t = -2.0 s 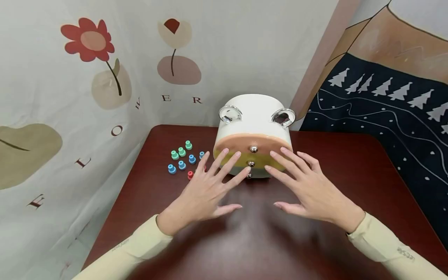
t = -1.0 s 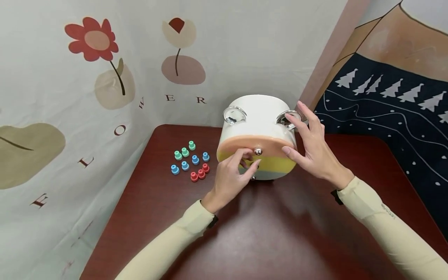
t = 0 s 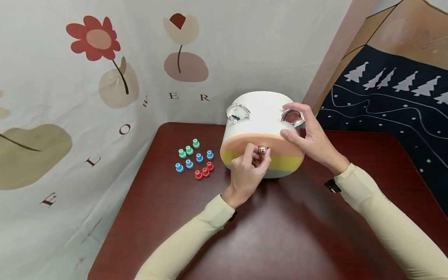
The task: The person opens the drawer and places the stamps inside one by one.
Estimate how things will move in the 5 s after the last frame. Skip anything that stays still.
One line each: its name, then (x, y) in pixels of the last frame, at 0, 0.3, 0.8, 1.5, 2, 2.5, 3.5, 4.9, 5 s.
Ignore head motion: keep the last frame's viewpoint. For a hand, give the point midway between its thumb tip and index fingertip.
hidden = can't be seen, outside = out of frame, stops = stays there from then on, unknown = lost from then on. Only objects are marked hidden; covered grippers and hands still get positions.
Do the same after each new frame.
peach drawer with silver knob: (261, 142) (262, 143) (262, 147) (263, 157) (264, 163) stops
left hand: (259, 153) (259, 154) (259, 160) (260, 178) (260, 193) (258, 195) (212, 190) (191, 177) (191, 177)

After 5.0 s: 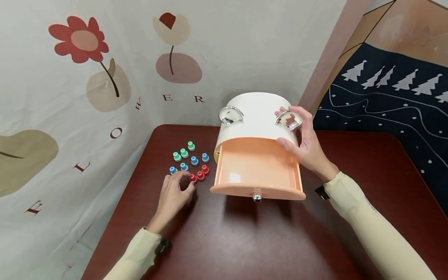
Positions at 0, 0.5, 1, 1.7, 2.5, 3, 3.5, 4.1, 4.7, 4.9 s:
small red stamp: (193, 179) (193, 182) (193, 180) (204, 160) (236, 162) (240, 164) stops
left hand: (185, 181) (186, 182) (183, 179) (193, 160) (229, 162) (235, 164) (231, 160) (209, 157) (189, 163) (190, 165)

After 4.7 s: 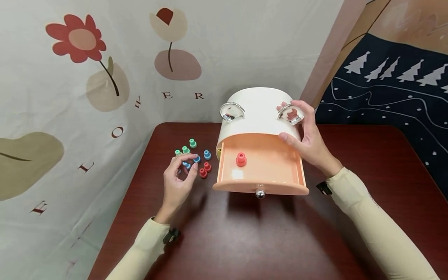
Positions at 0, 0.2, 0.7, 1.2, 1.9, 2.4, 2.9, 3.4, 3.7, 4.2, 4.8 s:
small red stamp: (203, 173) (203, 173) (203, 172) (203, 172) (204, 178) (204, 178) (202, 170) (203, 166) (212, 168) (232, 165) (250, 165)
left hand: (190, 161) (191, 163) (195, 172) (197, 174) (197, 178) (195, 176) (192, 169) (192, 166) (201, 167) (221, 165) (240, 164)

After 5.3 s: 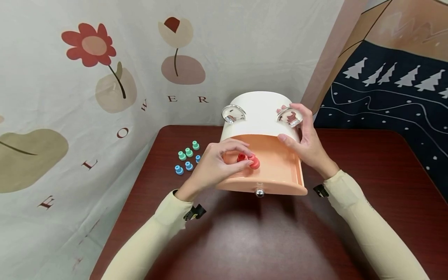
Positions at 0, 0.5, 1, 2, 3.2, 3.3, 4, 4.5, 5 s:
left hand: (246, 161) (251, 165) (252, 167) (219, 154) (200, 163) (201, 165) (204, 168) (205, 171) (204, 173)

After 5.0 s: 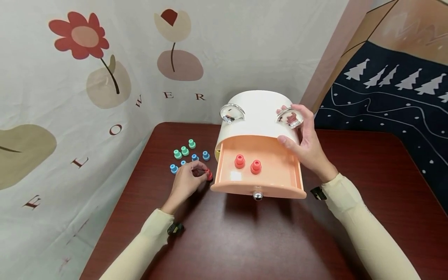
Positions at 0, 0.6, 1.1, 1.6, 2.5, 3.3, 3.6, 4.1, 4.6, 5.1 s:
small red stamp: (209, 176) (200, 161) (209, 156) (232, 167) (236, 174) (241, 175) stops
left hand: (201, 173) (192, 158) (199, 155) (221, 167) (230, 174) (213, 172) (219, 190) (241, 200) (251, 200) (252, 194)

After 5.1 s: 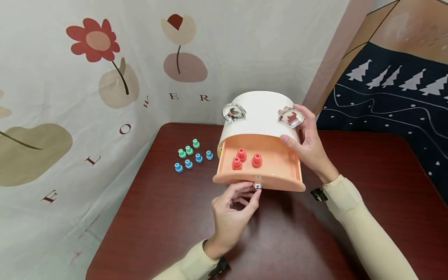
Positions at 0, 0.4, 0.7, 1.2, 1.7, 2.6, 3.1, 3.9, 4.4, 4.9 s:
peach drawer with silver knob: (260, 163) (259, 160) (260, 157) (260, 148) (258, 145) stops
yellow drawer with silver knob: hidden hidden hidden (267, 166) (267, 166) (259, 162) (259, 161) (260, 169) (260, 174) (261, 178)
left hand: (251, 190) (252, 183) (253, 175) (253, 160) (253, 156) (253, 166) (254, 165) (254, 182) (254, 195) (254, 203)
right hand: (283, 122) (276, 130) (278, 129) (277, 131) (275, 133) (270, 138) (270, 138) (270, 137) (271, 136) (272, 134)

